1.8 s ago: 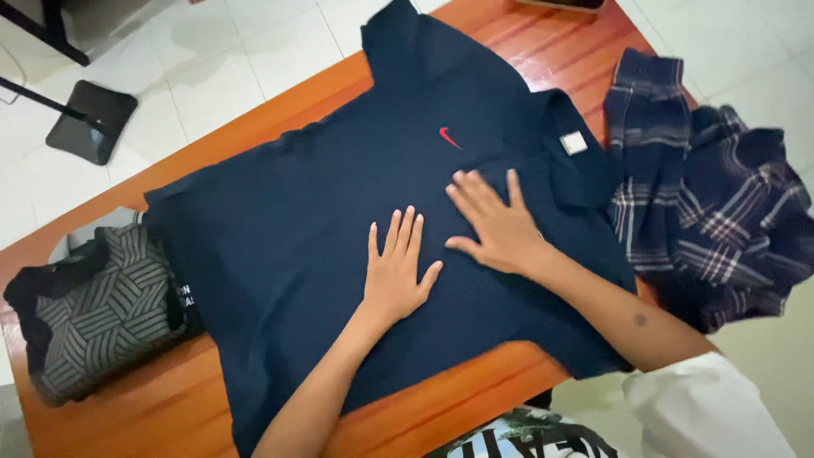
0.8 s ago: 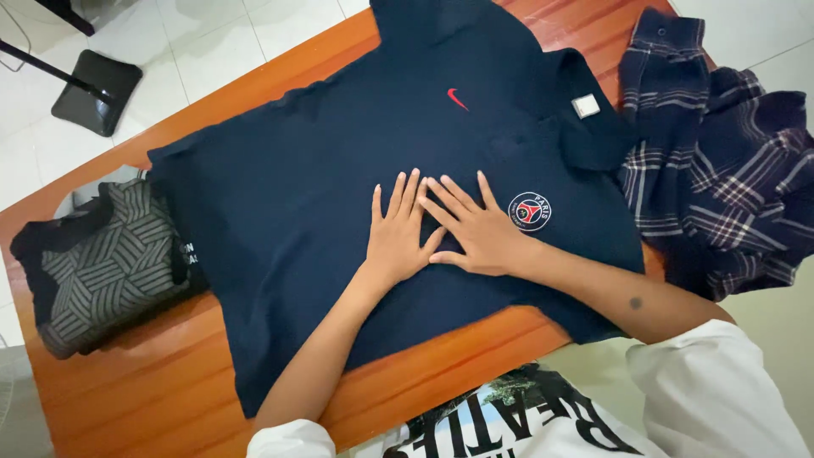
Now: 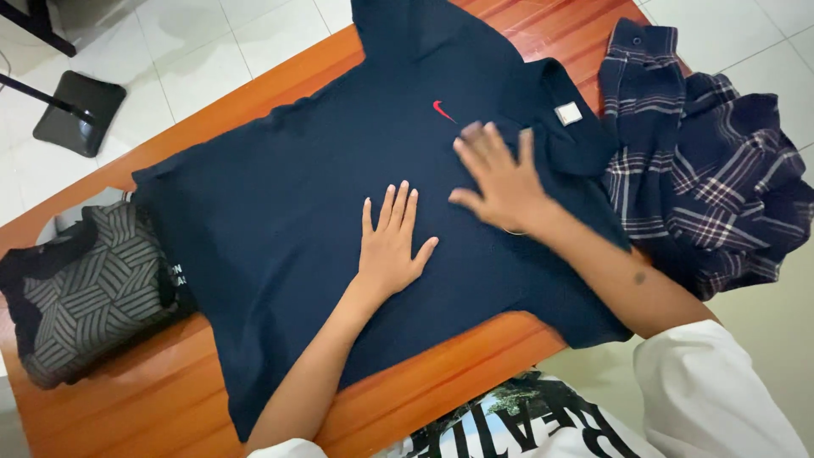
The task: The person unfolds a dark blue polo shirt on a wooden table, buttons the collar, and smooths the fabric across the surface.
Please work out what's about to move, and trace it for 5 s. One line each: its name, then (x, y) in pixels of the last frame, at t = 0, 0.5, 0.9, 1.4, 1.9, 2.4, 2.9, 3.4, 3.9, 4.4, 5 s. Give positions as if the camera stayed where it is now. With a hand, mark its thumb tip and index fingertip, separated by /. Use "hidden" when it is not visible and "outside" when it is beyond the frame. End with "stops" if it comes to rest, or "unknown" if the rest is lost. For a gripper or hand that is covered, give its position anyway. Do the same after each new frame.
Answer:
right hand: (452, 204)/(458, 146) (430, 249)/(426, 187) (518, 38)/(537, 16) (526, 3)/outside (521, 1)/outside (524, 1)/outside outside (413, 225)/(401, 181) (434, 231)/(433, 169) (440, 236)/(440, 170) (428, 244)/(431, 179)

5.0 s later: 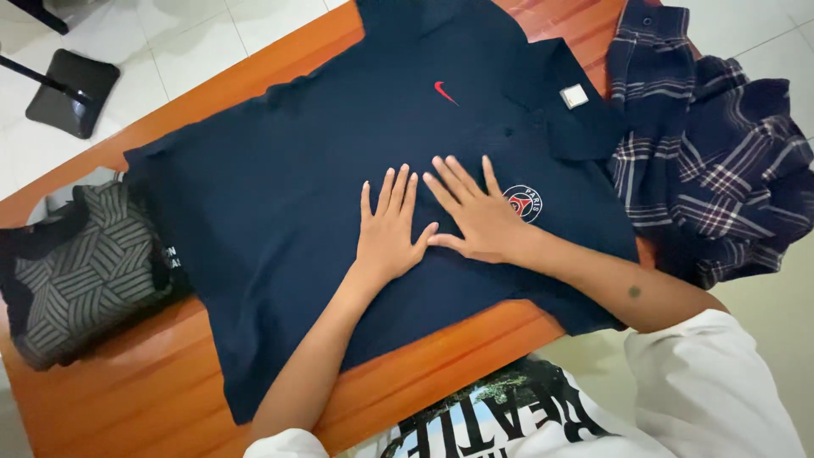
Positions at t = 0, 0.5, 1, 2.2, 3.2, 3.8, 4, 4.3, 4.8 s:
left hand: (435, 225)/(415, 176) (435, 224)/(415, 175) (435, 224)/(413, 175) (435, 225)/(413, 178) (437, 226)/(415, 178) (443, 230)/(425, 182) (423, 232)/(395, 187) (289, 235)/(243, 217) (369, 242)/(338, 205)
right hand: (432, 230)/(435, 162) (433, 222)/(439, 155) (441, 201)/(451, 134) (465, 162)/(480, 104) (446, 196)/(457, 131) (435, 191)/(429, 140) (437, 190)/(423, 148) (439, 188)/(432, 146) (444, 184)/(438, 144)

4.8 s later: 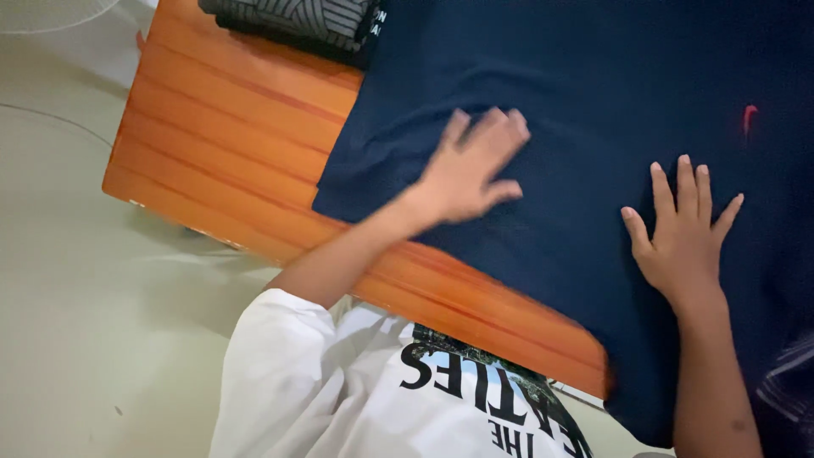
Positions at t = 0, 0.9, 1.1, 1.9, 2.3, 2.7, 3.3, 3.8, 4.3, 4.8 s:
left hand: (514, 195)/(522, 137) (452, 121)/(431, 67) (499, 185)/(496, 123) (535, 270)/(558, 216) (459, 132)/(432, 77) (531, 251)/(551, 198) (534, 255)/(555, 202) (499, 180)/(482, 113) (436, 122)/(410, 82) (372, 131)/(354, 129)
right hand: (631, 211)/(663, 170) (632, 212)/(662, 169) (631, 210)/(662, 166) (633, 210)/(665, 167) (633, 213)/(664, 171) (639, 218)/(670, 176) (640, 220)/(672, 179) (640, 221)/(671, 179) (639, 221)/(672, 180) (644, 225)/(677, 182)

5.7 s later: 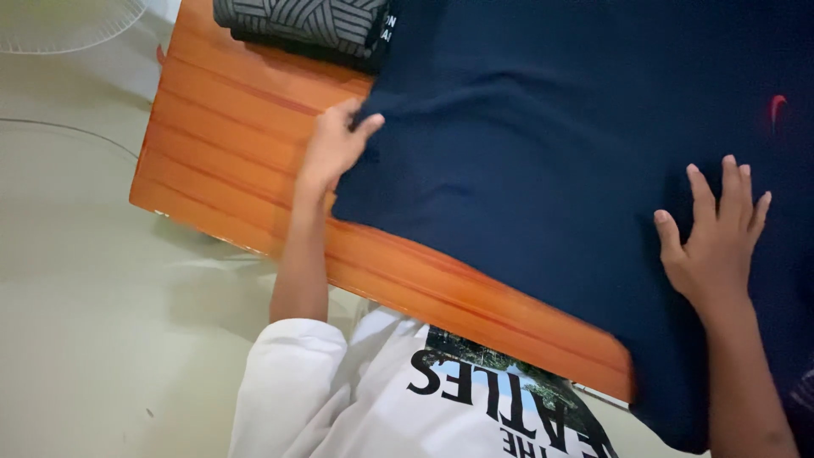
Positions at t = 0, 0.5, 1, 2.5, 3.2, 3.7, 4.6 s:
dark blue polo shirt: (608, 130) (600, 130) (605, 147) stops
left hand: (377, 125)/(366, 131) (358, 182)/(353, 158) (500, 156)/(488, 99) (439, 125)/(416, 83) (473, 143)/(467, 94) (515, 185)/(535, 140) (589, 201)/(616, 156)
right hand: (666, 213)/(700, 170) (693, 254)/(730, 217) (732, 229)/(777, 192) (662, 208)/(698, 167) (671, 213)/(705, 172) (512, 187)/(527, 138) (680, 223)/(735, 179)

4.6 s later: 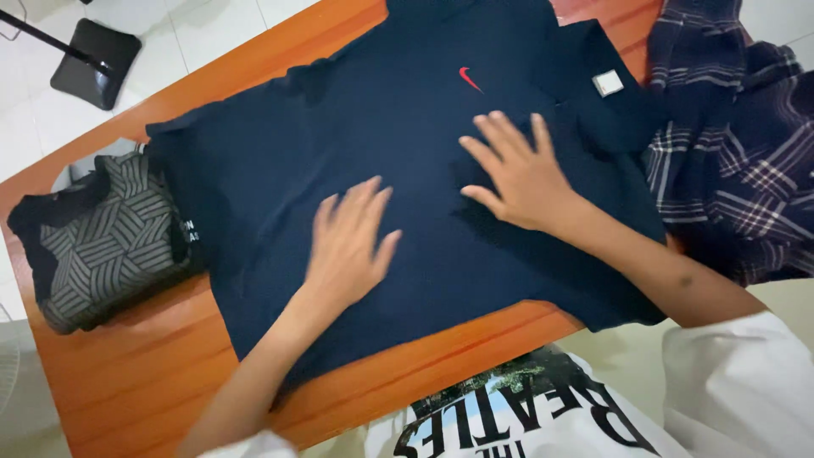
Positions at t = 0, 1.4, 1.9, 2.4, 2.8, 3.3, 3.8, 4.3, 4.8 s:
left hand: (393, 229)/(378, 190) (456, 211)/(449, 171) (455, 211)/(450, 173) (454, 211)/(450, 174) (461, 223)/(445, 163) (460, 219)/(439, 163) stops
right hand: (468, 189)/(469, 137) (466, 192)/(470, 134) (476, 184)/(479, 131) (477, 183)/(479, 132) (457, 201)/(454, 145) (475, 172)/(493, 111) (475, 174)/(491, 114) (452, 215)/(450, 154) (447, 221)/(448, 159)

